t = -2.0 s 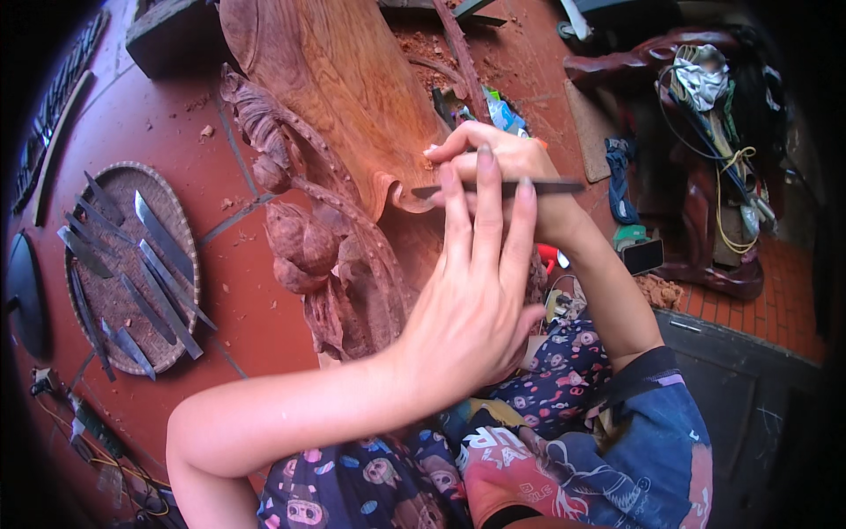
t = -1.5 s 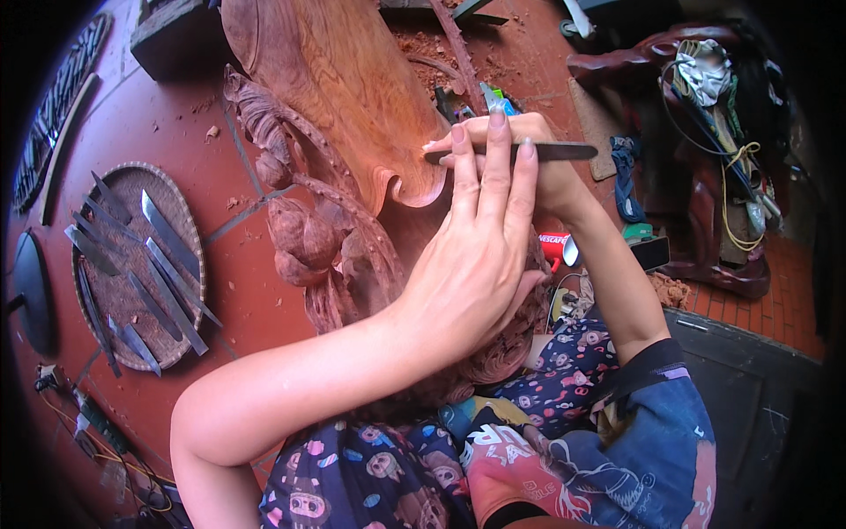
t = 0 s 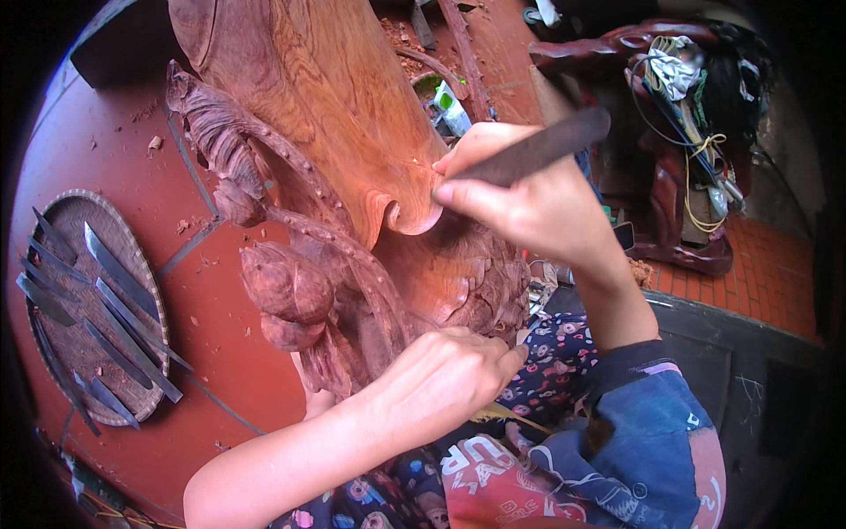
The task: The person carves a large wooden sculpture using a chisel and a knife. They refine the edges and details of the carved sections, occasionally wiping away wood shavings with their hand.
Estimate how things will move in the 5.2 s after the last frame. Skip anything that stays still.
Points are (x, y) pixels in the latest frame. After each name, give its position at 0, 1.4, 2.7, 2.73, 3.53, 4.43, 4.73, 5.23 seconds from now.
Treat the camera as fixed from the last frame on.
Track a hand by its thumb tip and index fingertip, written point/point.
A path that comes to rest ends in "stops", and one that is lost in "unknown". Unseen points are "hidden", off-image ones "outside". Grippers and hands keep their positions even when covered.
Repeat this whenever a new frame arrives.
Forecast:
round-tipped flat steel scraper blade: (524, 155) (539, 238) (470, 259) (466, 257) (441, 254) (475, 250) (481, 249) (473, 242)
left hand: (495, 381)/(515, 354) (472, 390)/(497, 348) (440, 338)/(405, 216) (441, 338)/(402, 217) (447, 337)/(395, 242) (457, 332)/(417, 240) (450, 332)/(415, 237) (452, 323)/(418, 223)
right hand: (445, 192)/(451, 176) (484, 216)/(492, 214) (453, 258)/(455, 256) (448, 256)/(449, 253) (426, 253)/(427, 251) (446, 250)/(447, 250) (446, 247)/(446, 247) (444, 241)/(444, 241)

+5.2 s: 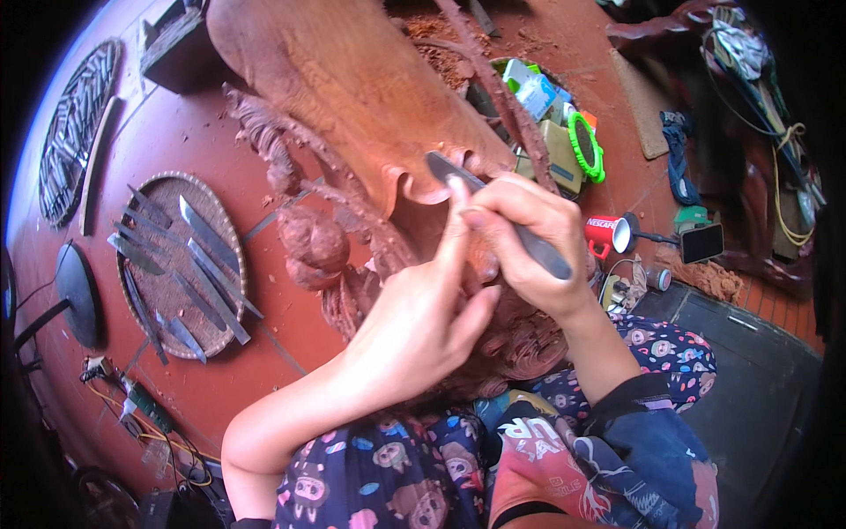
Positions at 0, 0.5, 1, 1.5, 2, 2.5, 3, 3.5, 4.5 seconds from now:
round-tipped flat steel scraper blade: (498, 214) (485, 210) (473, 221) (480, 226) (506, 224) (514, 194) (510, 193) (499, 340) (196, 319)
left hand: (477, 295)/(448, 196) (475, 293)/(442, 195) (470, 305)/(437, 208) (475, 305)/(448, 208) (485, 301)/(454, 202) (484, 331)/(513, 239) (532, 307)/(545, 179) (447, 291)/(460, 233) (200, 352)/(193, 361)
right hand: (463, 210)/(463, 210) (460, 208)/(458, 204) (452, 220)/(452, 215) (463, 218)/(460, 209) (470, 210)/(471, 211) (463, 162)/(476, 153) (459, 176)/(461, 154) (487, 264)/(491, 250) (427, 331)/(422, 312)

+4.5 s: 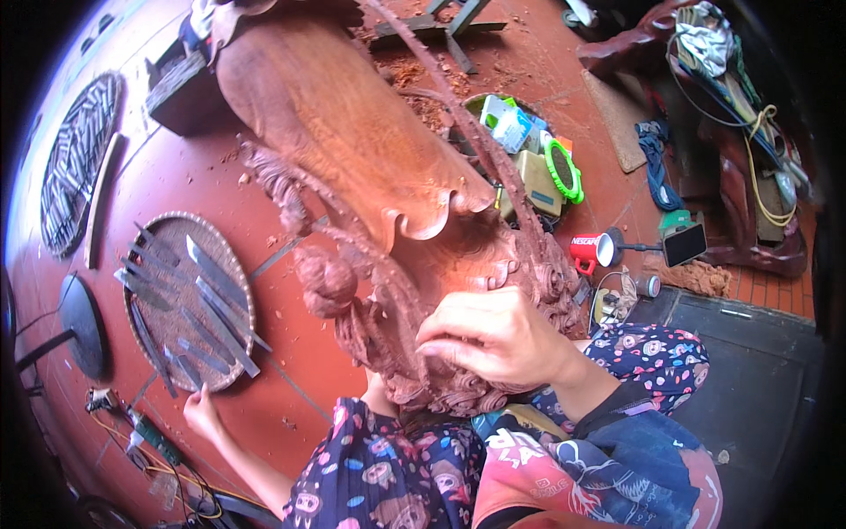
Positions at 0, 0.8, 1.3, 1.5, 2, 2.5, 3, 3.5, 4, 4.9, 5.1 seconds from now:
pointed flat steel carving knife: (192, 374) (517, 232) (485, 226) (471, 236) (487, 211) (471, 217) (470, 240) (480, 226) (469, 226) (467, 212) (468, 226)
left hand: (206, 385)/(199, 394) (513, 396)/(541, 277) (508, 364)/(480, 222) (500, 357)/(475, 222) (513, 330)/(483, 197) (510, 326)/(478, 196) (508, 341)/(486, 215) (528, 353)/(535, 239) (527, 319)/(492, 202) (529, 316)/(487, 194) (531, 325)/(485, 198)
right hand: (428, 352)/(423, 336) (462, 231)/(468, 222) (437, 237)/(437, 214) (436, 235)/(439, 212) (446, 224)/(443, 197) (445, 222)/(439, 195) (446, 228)/(446, 207) (451, 223)/(450, 197) (484, 195)/(453, 175) (468, 192)/(448, 175) (467, 196)/(448, 179)

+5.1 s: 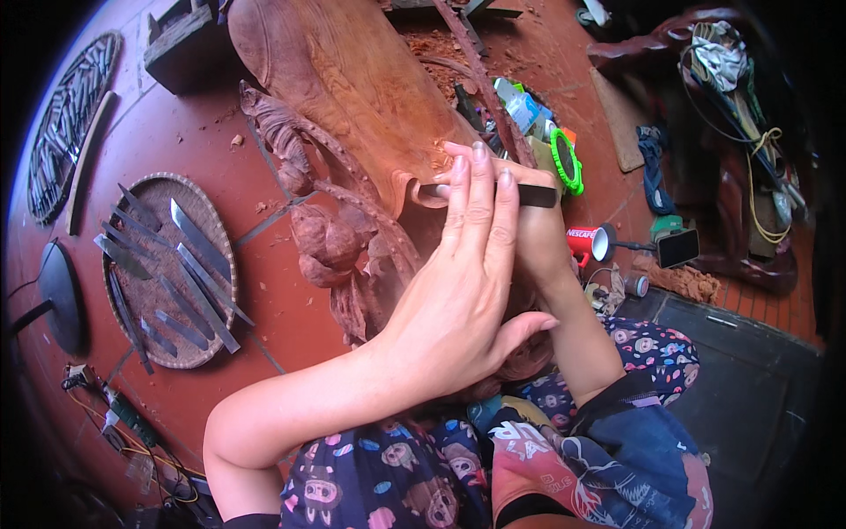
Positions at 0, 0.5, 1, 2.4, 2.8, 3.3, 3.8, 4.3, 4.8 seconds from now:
pointed flat steel carving knife: (486, 192) (506, 170) (505, 167) (491, 149) (502, 146) (505, 140) (500, 139) (558, 120) (554, 78)
left hand: (540, 304)/(505, 166) (555, 288)/(520, 150) (563, 298)/(529, 153) (557, 269)/(519, 135) (567, 285)/(523, 140) (569, 292)/(538, 139) (554, 289)/(544, 144) (493, 383)/(522, 329) (448, 396)/(451, 348)
right hand: (481, 165)/(458, 148) (500, 157)/(463, 153) (513, 146)/(472, 155) (492, 125)/(460, 141) (497, 121)/(465, 138) (489, 147)/(469, 140) (486, 136)/(463, 141) (515, 132)/(502, 119) (531, 108)/(513, 96)

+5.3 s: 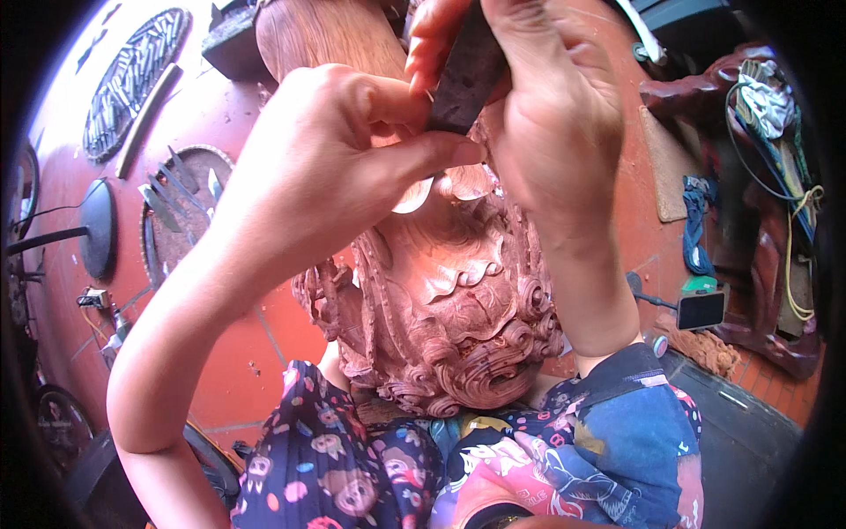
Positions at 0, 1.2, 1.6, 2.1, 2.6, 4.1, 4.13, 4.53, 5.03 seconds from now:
pointed flat steel carving knife: (465, 73) (405, 149) (426, 161) hidden hidden hidden hidden (507, 35) (510, 117)
left hand: (435, 149)/(436, 143) (418, 126)/(398, 97) (423, 134)/(409, 98) (411, 127)/(399, 84) (392, 121)/(386, 91) (378, 120)/(378, 63) (383, 120)/(384, 65) (407, 86)/(392, 90) (507, 347)/(553, 302)
right hand: outside/(415, 22) (421, 14)/(418, 69) (423, 15)/(423, 61) (379, 27)/(368, 52) (342, 44)/(337, 62) (348, 26)/(336, 62) (355, 31)/(345, 69) outside (460, 149)/(449, 126)

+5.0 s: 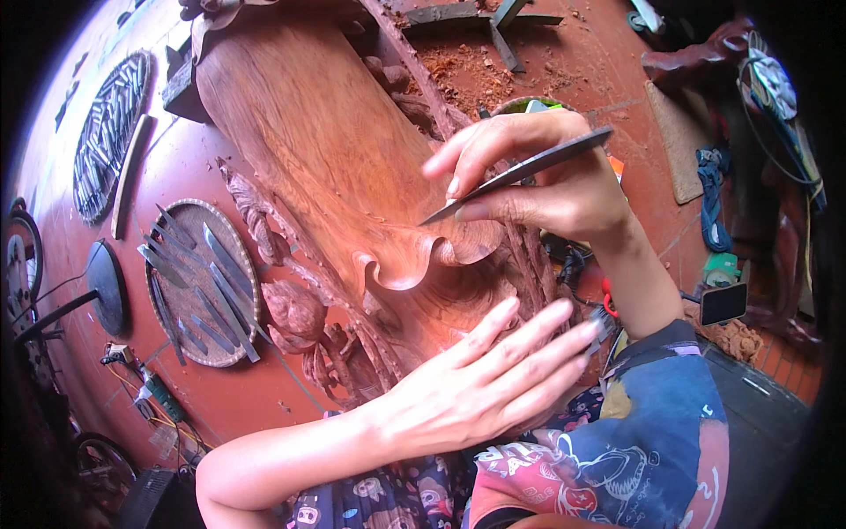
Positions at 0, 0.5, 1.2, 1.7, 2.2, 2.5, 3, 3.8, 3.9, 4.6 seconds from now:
pointed flat steel carving knife: (521, 172) (469, 182) (416, 168) (412, 209) (413, 213) (404, 200) (410, 188) (189, 339) (202, 331) (195, 325)
left hand: (525, 403)/(571, 359) (556, 390)/(596, 343) (408, 209)/(389, 187) (380, 198)/(370, 147) (369, 202)/(359, 144) (377, 200)/(363, 134) (395, 199)/(375, 125) (197, 343)/(194, 344) (213, 341)/(210, 344) (230, 330)/(222, 331)
right hand: (465, 216)/(450, 194) (426, 231)/(412, 221) (378, 44)/(362, 112) (334, 82)/(341, 152) (326, 87)/(324, 153) (343, 78)/(346, 154) (370, 53)/(365, 135) (411, 75)/(390, 58) (415, 77)/(391, 63) (443, 57)/(421, 74)

